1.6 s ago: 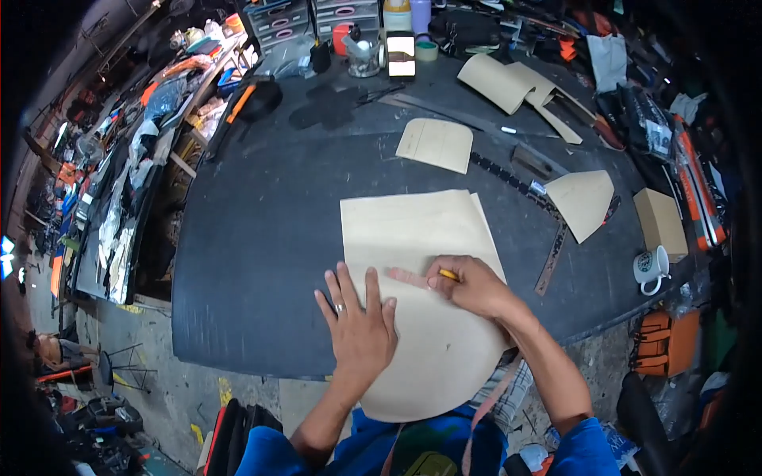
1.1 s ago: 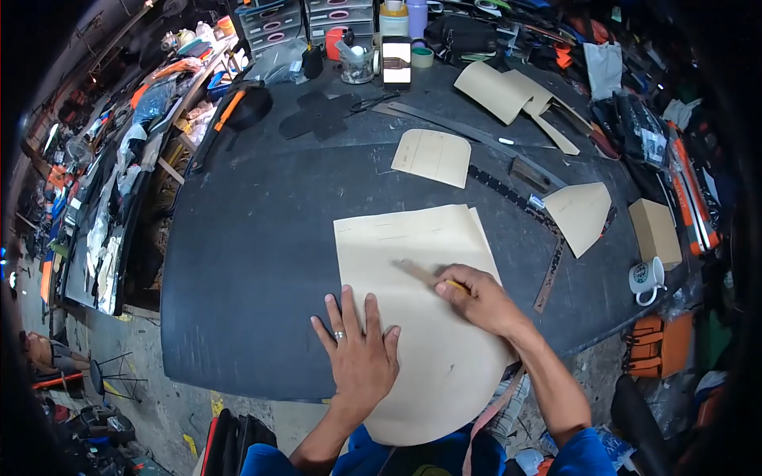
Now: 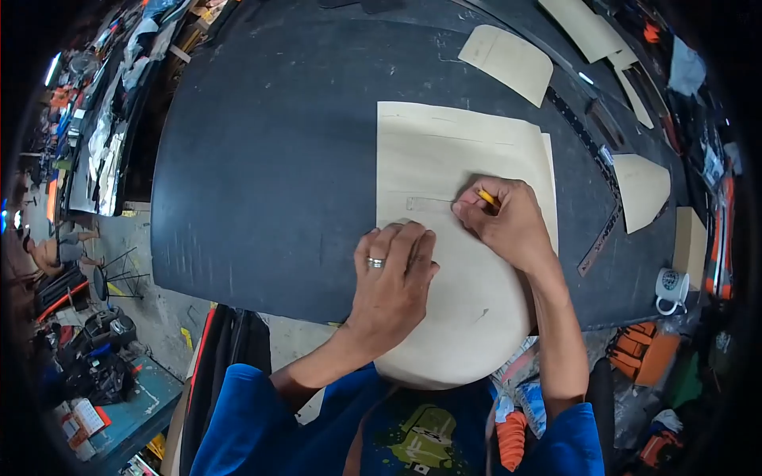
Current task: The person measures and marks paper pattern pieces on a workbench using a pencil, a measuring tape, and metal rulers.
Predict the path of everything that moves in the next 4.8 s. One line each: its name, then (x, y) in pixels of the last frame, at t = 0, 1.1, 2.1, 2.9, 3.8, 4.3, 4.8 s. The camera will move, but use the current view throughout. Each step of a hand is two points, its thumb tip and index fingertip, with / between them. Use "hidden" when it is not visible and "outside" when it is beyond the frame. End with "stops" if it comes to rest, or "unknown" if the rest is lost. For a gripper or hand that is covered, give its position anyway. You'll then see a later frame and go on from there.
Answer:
yellow pencil: (487, 196) (460, 183) hidden (462, 182) (461, 182) (485, 190) (521, 199)
pink measuring tape: (441, 206) (414, 195) (415, 195) (414, 196) (413, 195) (439, 200) (470, 202)
left hand: (432, 269)/(432, 235) (441, 261)/(430, 214) (443, 263)/(430, 217) (444, 263)/(431, 215) (442, 262)/(434, 216) (444, 260)/(438, 209) (458, 257)/(440, 203)
right hand: (466, 212)/(467, 216) (438, 198)/(438, 206) unknown

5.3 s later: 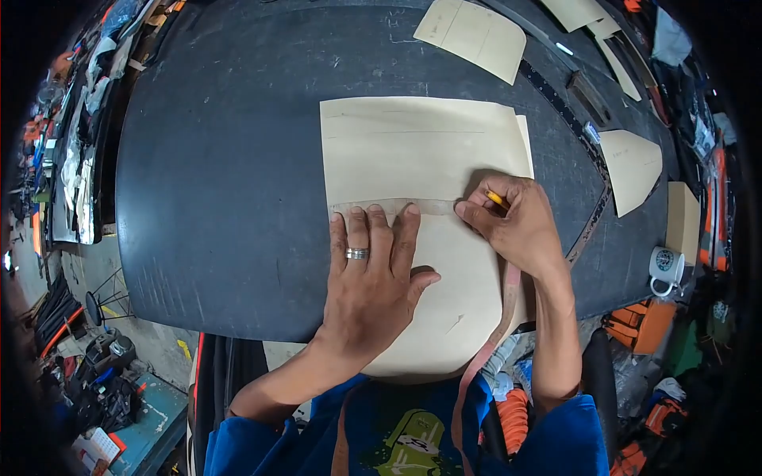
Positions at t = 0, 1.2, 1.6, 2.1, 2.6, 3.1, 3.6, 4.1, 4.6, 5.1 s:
yellow pencil: (497, 199) (503, 189) (501, 198) (500, 208) (501, 209) (501, 210) (513, 217) (525, 222) stops
pink measuring tape: (438, 207) (442, 203) (443, 204) (442, 207) (447, 208) (444, 207) (460, 213) (470, 216) stops
left hand: (434, 267)/(407, 207) (445, 262)/(418, 206) (446, 263)/(418, 208) (444, 264)/(417, 209) (448, 266)/(437, 207) (454, 267)/(447, 211) (457, 267)/(447, 212) stops
right hand: (468, 208)/(480, 219) (469, 205)/(474, 209) (469, 208)/(469, 207) (468, 217)/(469, 215) (469, 216)/(467, 214) (472, 218)/(469, 216) (483, 221)/(481, 221) (493, 226)/(494, 229) stops

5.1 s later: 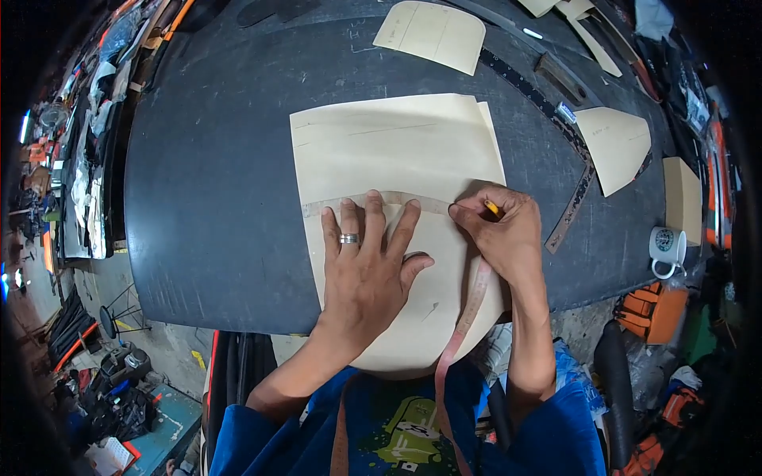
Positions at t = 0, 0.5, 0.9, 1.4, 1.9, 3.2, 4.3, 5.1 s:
large beige pattern paper: (426, 236) (426, 236) (426, 236) (426, 236) (426, 236) (426, 236) (426, 236) (400, 233)
yellow pencil: (493, 208) (493, 209) (493, 208) (494, 210) (515, 197) (453, 193) (502, 167) (489, 181)
left hand: (430, 255)/(410, 202) (441, 257)/(427, 202) (443, 259)/(434, 205) stops
right hand: (461, 214)/(465, 218) (461, 213)/(465, 218) (463, 214)/(465, 218) (460, 213)/(465, 217) (474, 193)/(476, 190) (444, 202)/(439, 191) (487, 180)/(464, 163) (477, 166)/(463, 164)

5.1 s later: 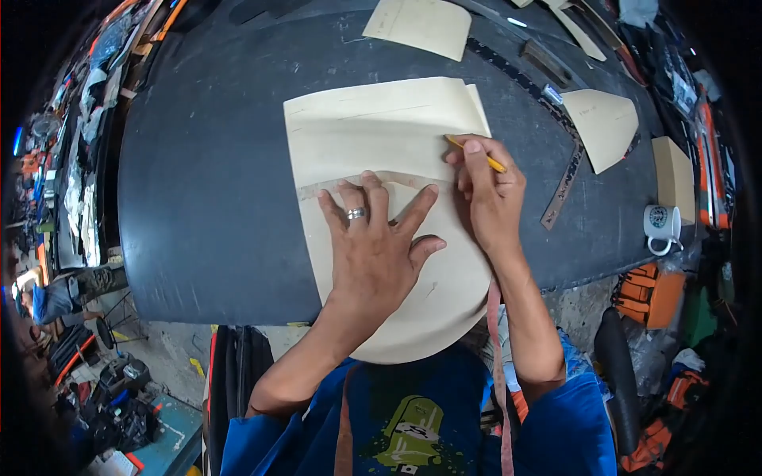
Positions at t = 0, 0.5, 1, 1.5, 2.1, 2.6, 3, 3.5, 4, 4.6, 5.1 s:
large beige pattern paper: (396, 205) (409, 221) (426, 215) (393, 199) stops
yellow pencil: (481, 156) (486, 154) (485, 157) (481, 156) (476, 174) (474, 174) (469, 174) (468, 172) (478, 163) (489, 176) (485, 176)
left hand: (437, 231)/(429, 181) (393, 231)/(414, 177) (425, 230)/(418, 173) (426, 228)/(417, 169) (425, 231)/(416, 178) (423, 230)/(417, 178) (424, 229)/(418, 177) (423, 230)/(418, 176) (423, 229)/(417, 177) stops
right hand: (469, 141)/(454, 141) (473, 143)/(457, 147) (474, 146)/(457, 146) (477, 141)/(459, 142) (463, 162)/(449, 173) (459, 161)/(447, 177) (455, 161)/(444, 179) (452, 160)/(444, 177) (465, 157)/(453, 164) (459, 194)/(463, 172) (454, 191)/(460, 178)

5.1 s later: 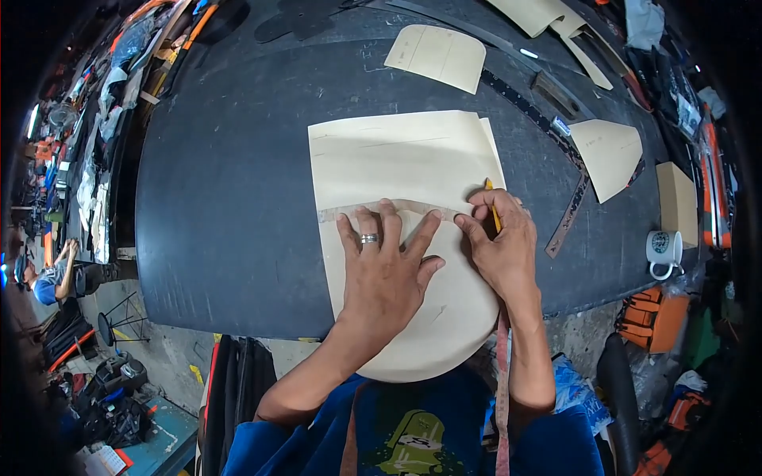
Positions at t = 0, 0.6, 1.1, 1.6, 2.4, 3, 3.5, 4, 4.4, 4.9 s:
large beige pattern paper: (410, 226) (410, 226) (410, 226) (410, 226) (410, 226) (410, 226) (410, 226) (414, 247) (409, 256) (358, 222)
yellow pencil: (494, 207) (485, 226) (486, 233) (495, 227) (525, 210) (557, 200) (564, 189) (561, 195) (569, 205) (588, 201)
pink measuring tape: (448, 214) (445, 228) (439, 237) (446, 231) (536, 199) (534, 201) (537, 196) (542, 211) (543, 225) (568, 225)
left hand: (437, 255)/(430, 211) (432, 263)/(428, 218) (423, 274)/(419, 230) (421, 274)/(417, 232) (401, 268)/(389, 231) (383, 260)/(374, 222) (385, 260)/(368, 218) (367, 240)/(346, 184) (351, 230)/(346, 165) (327, 154)/(359, 109)
right hand: (465, 220)/(471, 208) (458, 241)/(467, 241) (457, 248)/(467, 247) (470, 236)/(477, 234) (497, 219)/(512, 198) (523, 208)/(539, 188) (544, 199)/(555, 177) (546, 212)/(554, 183) (549, 219)/(558, 193) (566, 204)/(564, 190)

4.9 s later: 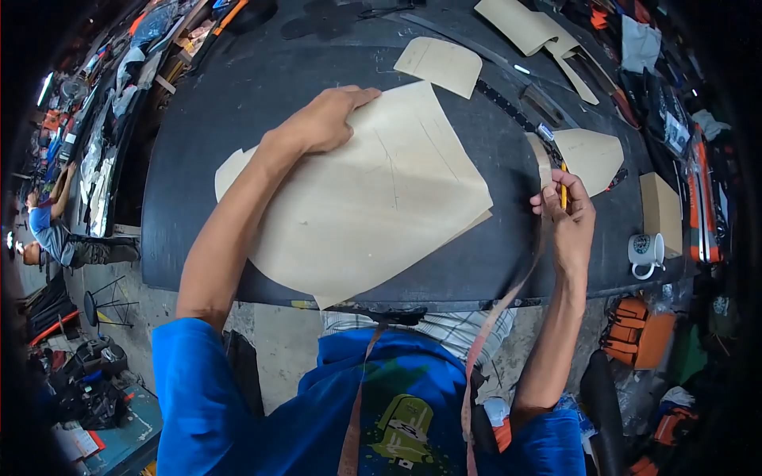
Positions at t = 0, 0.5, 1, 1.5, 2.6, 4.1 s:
yellow pencil: (564, 187) (538, 179) (529, 192) (523, 196) (555, 193) (514, 161)
pink measuring tape: (547, 208) (515, 178) (507, 192) (502, 193) (527, 198) (489, 163)
small tapered paper pattern piece: (594, 157) (594, 157) (594, 157) (594, 157) (420, 145) (434, 141)
left hand: (338, 135)/(369, 101) (347, 130)/(387, 111) (435, 77)/(406, 41) (497, 101)/(491, 70) (366, 119)/(393, 103) (424, 187)/(431, 158)
right hand: (544, 189)/(543, 177) (525, 181)/(520, 179) (510, 193)/(508, 192) (511, 197)/(508, 199) (534, 199)/(534, 198) (505, 167)/(501, 169)

